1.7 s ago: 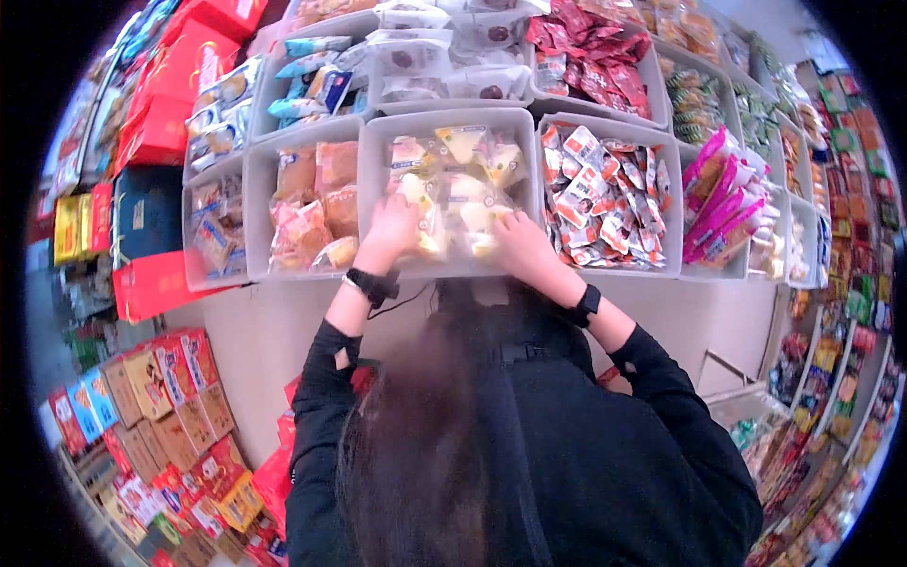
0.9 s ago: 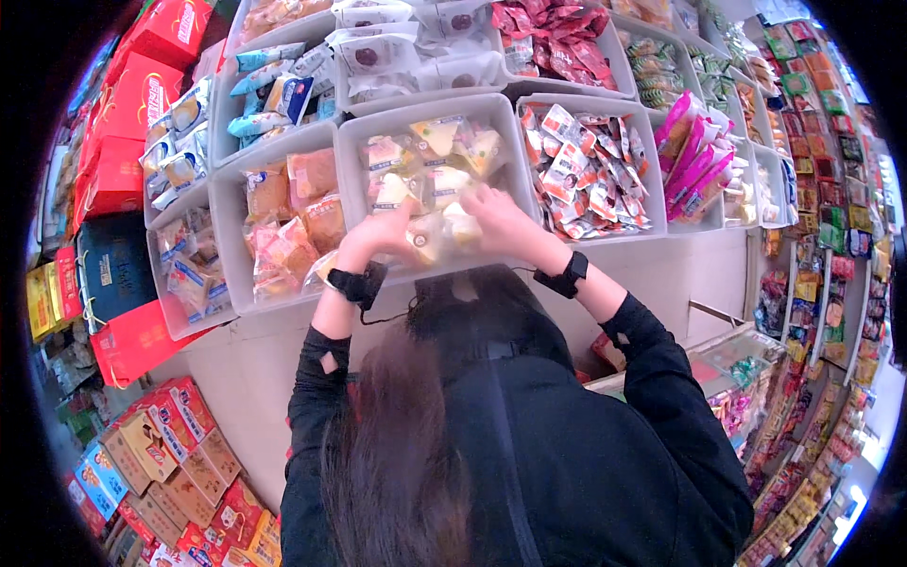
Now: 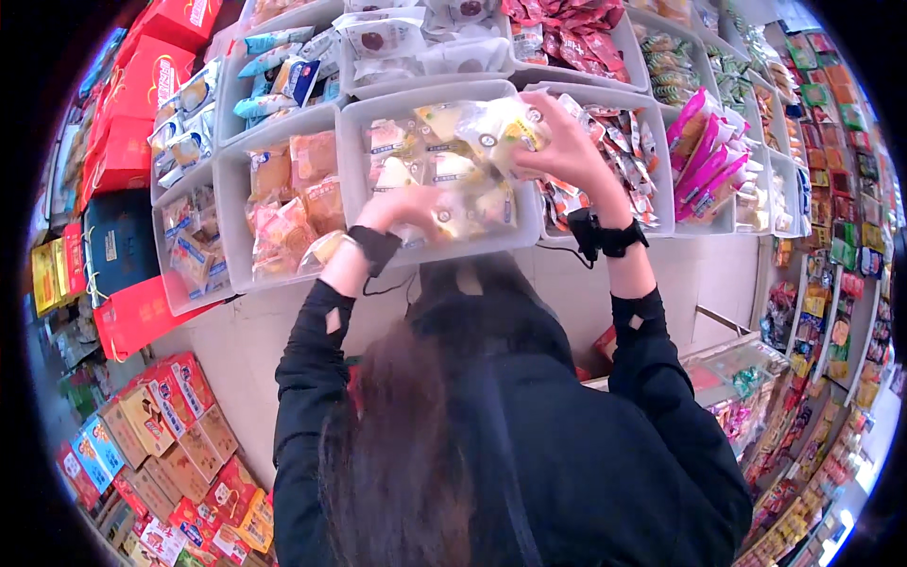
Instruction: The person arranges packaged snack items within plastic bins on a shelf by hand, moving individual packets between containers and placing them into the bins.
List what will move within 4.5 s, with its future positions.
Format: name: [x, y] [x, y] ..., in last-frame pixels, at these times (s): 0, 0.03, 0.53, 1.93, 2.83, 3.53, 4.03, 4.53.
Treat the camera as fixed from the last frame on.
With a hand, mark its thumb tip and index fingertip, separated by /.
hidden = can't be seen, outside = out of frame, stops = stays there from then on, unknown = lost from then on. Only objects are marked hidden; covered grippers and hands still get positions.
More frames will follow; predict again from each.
yellow triangular cake packet: [507, 130] [505, 132] [535, 154] [477, 206] [478, 213] [487, 215] stops
yellow triangular cake packet: [437, 220] [437, 220] [443, 227] [418, 226] stops
yellow triangular cake packet: [439, 120] [439, 120] [439, 120] [439, 120] [439, 120] [439, 120] [442, 127] [455, 135]
left hand: [434, 242]/[450, 201] [440, 244]/[458, 201] [442, 253]/[457, 211] [418, 246]/[430, 191] [433, 220]/[428, 200] [425, 194]/[403, 158] [398, 187]/[398, 163] [399, 172]/[406, 146]
right hand: [520, 148]/[529, 96] [520, 153]/[528, 101] [541, 173]/[552, 129] [496, 206]/[471, 177] [476, 217]/[464, 183] [481, 175]/[493, 154] [450, 136]/[452, 110] [487, 144]/[480, 121]

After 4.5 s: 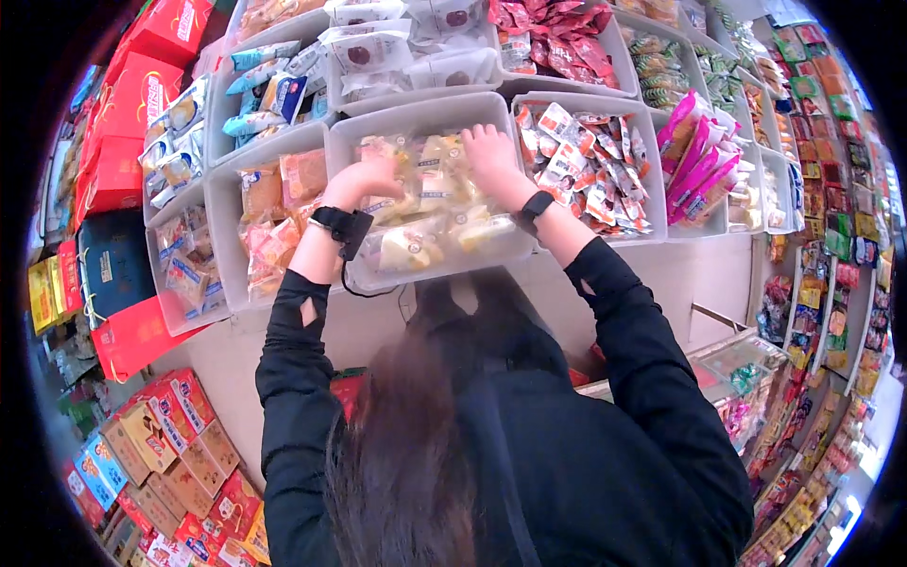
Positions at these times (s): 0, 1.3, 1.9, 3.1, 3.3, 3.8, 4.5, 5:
bunch of red-and-clear bread packets: hidden hidden hidden [319, 263] [326, 263] [262, 261] [322, 235] [269, 248]
left hand: [387, 190]/[394, 162] [382, 198]/[384, 155] [416, 209]/[406, 208] [348, 252]/[322, 239] [340, 266]/[312, 244] [270, 269]/[267, 263] [294, 240]/[279, 231] [265, 248]/[278, 234]
right hand: [475, 158]/[467, 135] [452, 180]/[433, 153] [471, 191]/[477, 185] [482, 223]/[481, 191] [464, 229]/[465, 197] [391, 244]/[384, 202] [348, 235]/[349, 216] [294, 243]/[295, 227]

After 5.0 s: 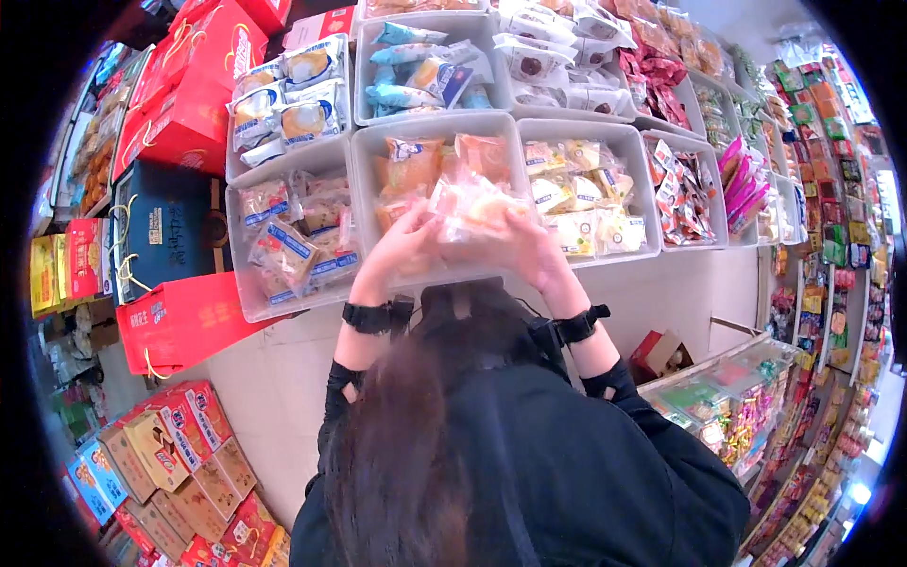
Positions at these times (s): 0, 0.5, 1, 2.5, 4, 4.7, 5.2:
bunch of red-and-clear bread packets: [478, 213] [578, 175] [545, 196] [596, 212] [599, 232] [585, 209] [595, 219]
orange bread packet with blue logo: [482, 156] [482, 156] [482, 156] [482, 156] [477, 135] [471, 124] [489, 161]
bread packet with orange label: hidden hidden hidden [405, 175] [389, 185] stops
left hand: [438, 219]/[444, 209] [421, 219]/[407, 194] [445, 197]/[444, 200] [402, 187]/[380, 144] [469, 164]/[463, 120] [455, 163]/[453, 109] [480, 186]/[478, 148]
right hand: [516, 212]/[494, 201] [617, 180]/[573, 163] [582, 194]/[548, 181] [628, 219]/[606, 197] [629, 230]/[605, 208] [614, 219]/[595, 199] [614, 232]/[604, 212]

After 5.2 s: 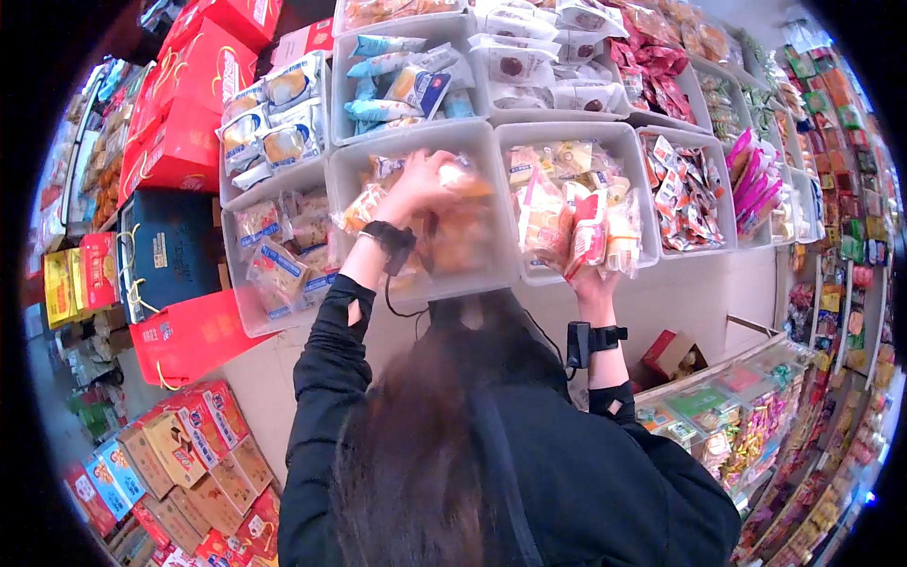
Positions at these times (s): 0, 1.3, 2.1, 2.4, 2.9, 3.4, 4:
bunch of red-and-clear bread packets: [581, 227] [573, 230] [547, 222] [550, 223] [561, 227] [522, 219] [447, 240]
bread packet with red label: hidden [434, 239] [434, 239] [434, 239] [440, 239] [382, 155] [365, 193]
bread packet with orange label: [360, 208] [360, 208] [347, 242] [388, 202] [421, 179] stops
left hand: [458, 199]/[455, 158] [427, 196]/[433, 153] [385, 265]/[373, 216] [411, 212]/[372, 186] [454, 216]/[414, 194] [385, 183]/[369, 146] [422, 274]/[417, 245]
right hand: [600, 240]/[592, 218] [605, 238]/[580, 220] [586, 225]/[568, 209] [603, 223]/[572, 203] [605, 231]/[579, 208] [583, 212]/[541, 198] [454, 248]/[469, 213]

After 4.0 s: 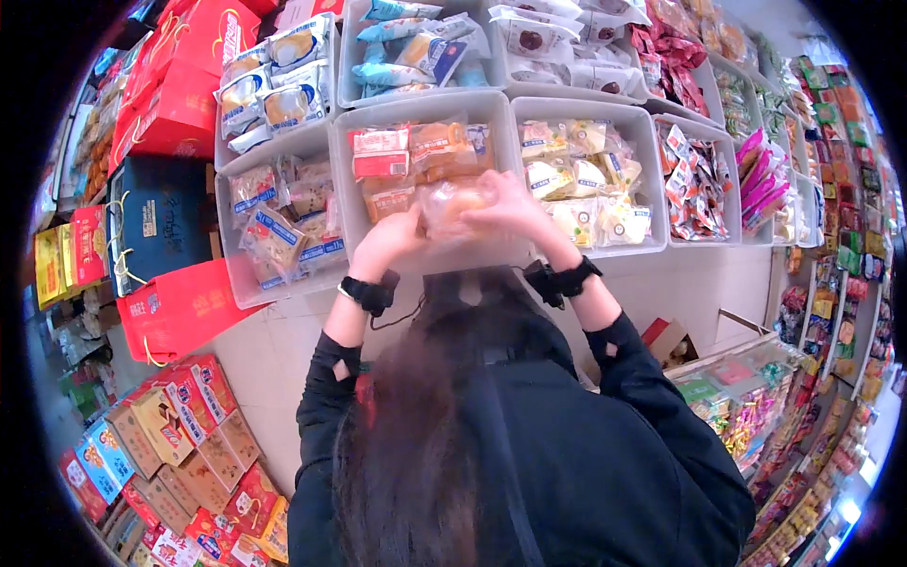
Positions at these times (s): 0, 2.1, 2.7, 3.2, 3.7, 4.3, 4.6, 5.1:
bunch of red-and-clear bread packets: [459, 208] [539, 173] [439, 216] [431, 223] [431, 232] stops
bread packet with red label: [380, 152] [380, 152] [380, 152] [380, 152] [382, 153] [366, 181] [356, 214] [376, 217]
bread packet with orange label: [441, 146] [441, 146] [441, 146] [441, 146] [441, 146] [430, 172] [408, 187] [422, 181]
left hand: [429, 242]/[425, 212] [488, 195]/[487, 179] [403, 232]/[416, 202] [402, 242]/[397, 236] [377, 166]/[379, 128] [340, 191]/[362, 164] [348, 206]/[352, 192] [377, 232]/[372, 191]
right hand: [467, 217]/[484, 183] [576, 161]/[572, 156] [451, 208]/[451, 191] [429, 224]/[425, 208] [421, 229]/[424, 224] [423, 201]/[436, 158] [413, 206]/[432, 155] [430, 207]/[440, 152]

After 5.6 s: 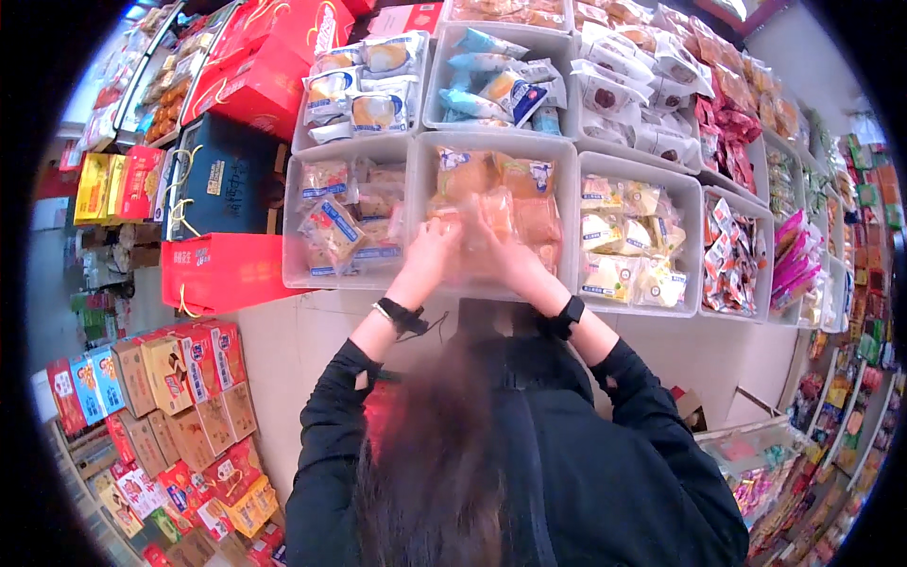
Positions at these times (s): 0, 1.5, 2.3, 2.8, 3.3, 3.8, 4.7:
bread packet with red label: [444, 227] [343, 257] [343, 257] [343, 257] [343, 257] [343, 257] hidden
clear toast packet with blue stripe: [330, 231] [307, 238] [382, 246] [377, 248] [391, 250] [380, 247] [380, 247]
clear toast packet with blue stripe: [380, 196] [380, 196] [380, 196] [391, 189] [380, 145] [357, 184] [380, 201]
clear toast packet with blue stripe: [326, 180] [326, 180] [326, 180] [326, 180] [326, 180] [325, 182] [295, 173]
left hand: [446, 256]/[462, 227] [326, 264]/[301, 238] [407, 266]/[404, 216] [382, 271]/[387, 236] [391, 267]/[390, 224] [348, 214]/[354, 198] [298, 195]/[291, 179]
right hand: [484, 263]/[482, 213] [410, 238]/[404, 227] [405, 191]/[404, 175] [385, 200]/[393, 187] [379, 151]/[406, 140] [372, 183]/[379, 175] [374, 207]/[393, 206]

